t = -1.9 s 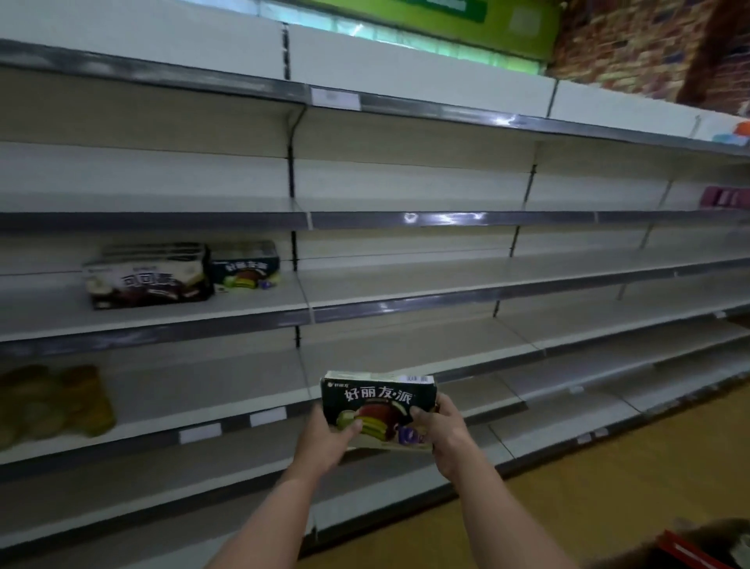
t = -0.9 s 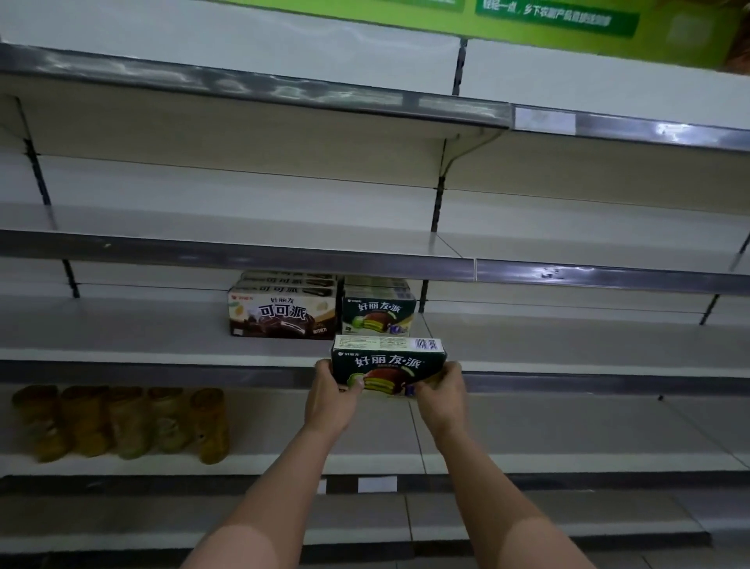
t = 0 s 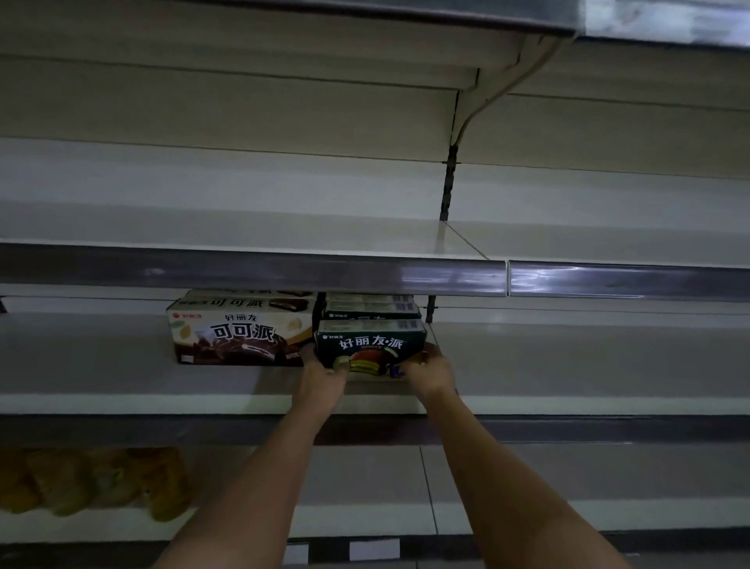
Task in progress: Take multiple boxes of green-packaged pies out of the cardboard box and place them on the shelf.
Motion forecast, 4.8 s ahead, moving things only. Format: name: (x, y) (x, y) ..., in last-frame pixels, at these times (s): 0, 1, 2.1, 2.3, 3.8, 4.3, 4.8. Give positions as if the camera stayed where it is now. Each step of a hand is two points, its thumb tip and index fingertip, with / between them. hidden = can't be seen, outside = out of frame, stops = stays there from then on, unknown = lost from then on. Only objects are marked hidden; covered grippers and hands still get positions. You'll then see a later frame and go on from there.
left hand: (346, 363)/(319, 343) (338, 362)/(325, 338) outside/(534, 563) outside unknown
right hand: (399, 363)/(406, 347) (398, 353)/(419, 344) outside outside unknown

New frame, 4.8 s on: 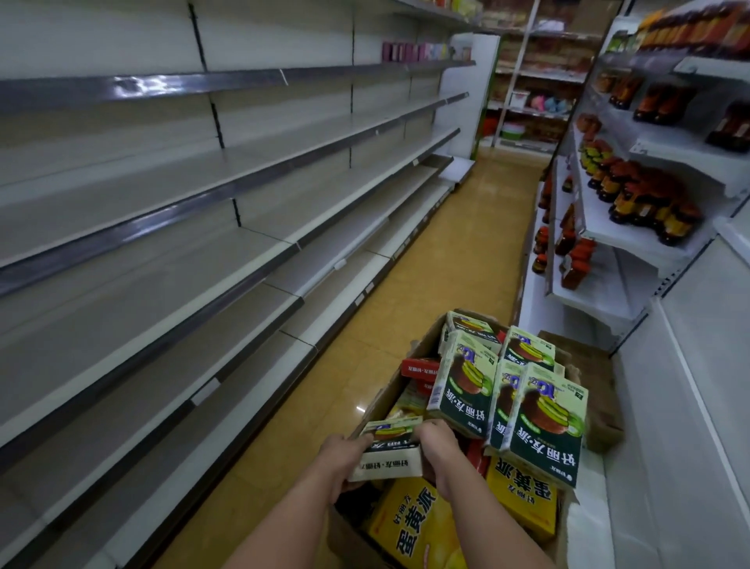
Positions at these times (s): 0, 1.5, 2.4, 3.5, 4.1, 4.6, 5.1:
green pie box: (390, 448) outside outside outside outside outside outside
left hand: (371, 438)/(357, 443) outside outside outside outside outside outside
right hand: (417, 437)/(416, 429) outside outside outside outside outside outside

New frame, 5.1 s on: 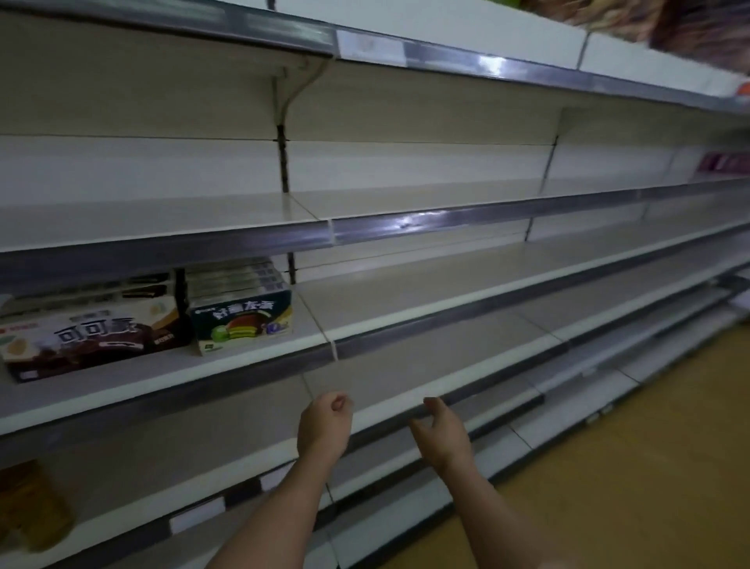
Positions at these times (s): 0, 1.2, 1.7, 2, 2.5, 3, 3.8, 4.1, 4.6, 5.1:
green pie box: hidden outside outside outside outside outside (695, 531) (562, 475) (445, 403) (399, 318)
left hand: (341, 394)/(344, 392) outside outside outside outside outside (569, 485)/(564, 492) (473, 461)/(445, 450) (383, 413)/(366, 401) (357, 342)/(341, 332)
right hand: (414, 417)/(426, 395) outside outside outside outside outside (707, 533)/(703, 548) (576, 485)/(566, 462) (462, 394)/(473, 384) (412, 317)/(415, 305)

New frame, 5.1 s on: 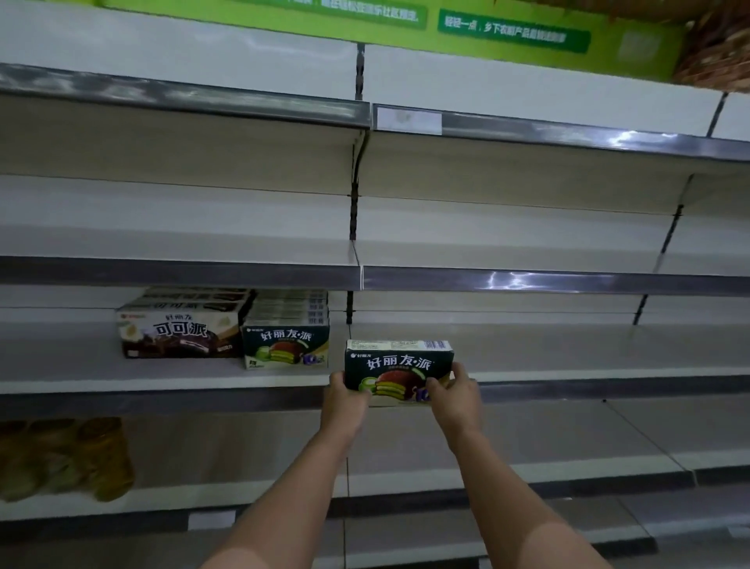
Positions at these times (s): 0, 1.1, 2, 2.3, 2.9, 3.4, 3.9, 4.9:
green pie box: (397, 372) (385, 313) (382, 311) (388, 313) stops
left hand: (366, 389)/(356, 376) (372, 327)/(363, 313) (364, 325)/(352, 311) (374, 332)/(365, 328) (405, 357)/(410, 363) (456, 432)/(460, 440) outside unknown
right hand: (430, 377)/(440, 365) (405, 321)/(415, 318) (399, 318)/(412, 314) (409, 334)/(419, 326) (447, 372)/(453, 358) (500, 470)/(517, 455) outside unknown

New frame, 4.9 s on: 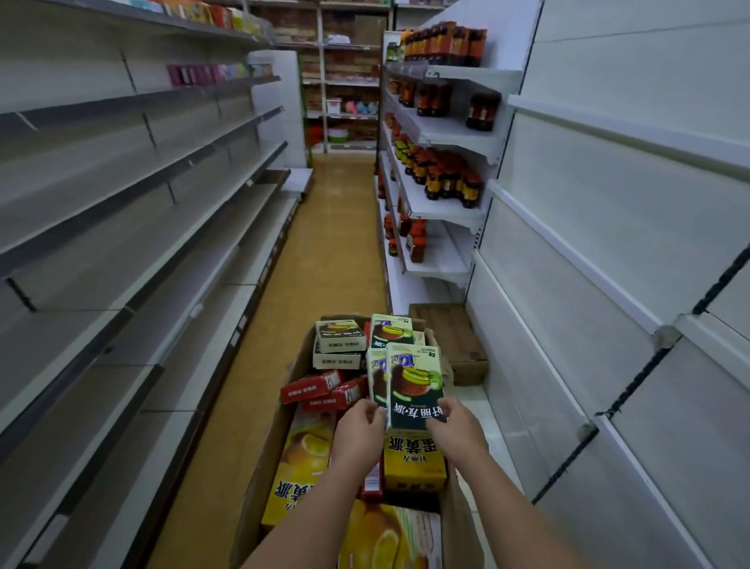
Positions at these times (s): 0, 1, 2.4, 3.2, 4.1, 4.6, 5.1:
green pie box: (415, 388) (414, 372) (35, 541) outside outside outside outside
left hand: (378, 405)/(379, 403) (397, 379)/(389, 369) (58, 542)/(73, 524) unknown
right hand: (427, 418)/(436, 399) (421, 379)/(433, 374) (127, 490)/(162, 497) outside outside outside outside

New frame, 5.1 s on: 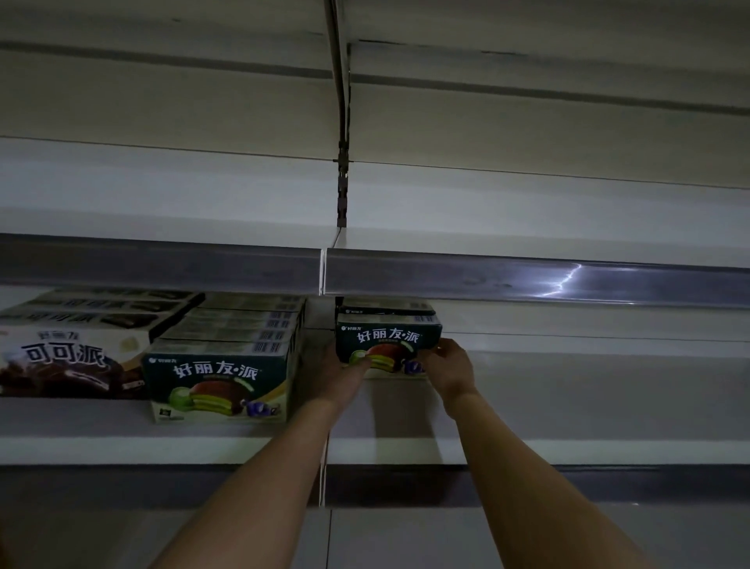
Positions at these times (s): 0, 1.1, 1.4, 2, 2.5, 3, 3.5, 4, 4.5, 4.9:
left hand: (374, 358)/(358, 340) (376, 377)/(359, 365) (386, 411)/(381, 401) (460, 539)/(462, 531) outside unknown
right hand: (421, 354)/(425, 349) (438, 384)/(462, 360) (474, 427)/(484, 405) outside unknown

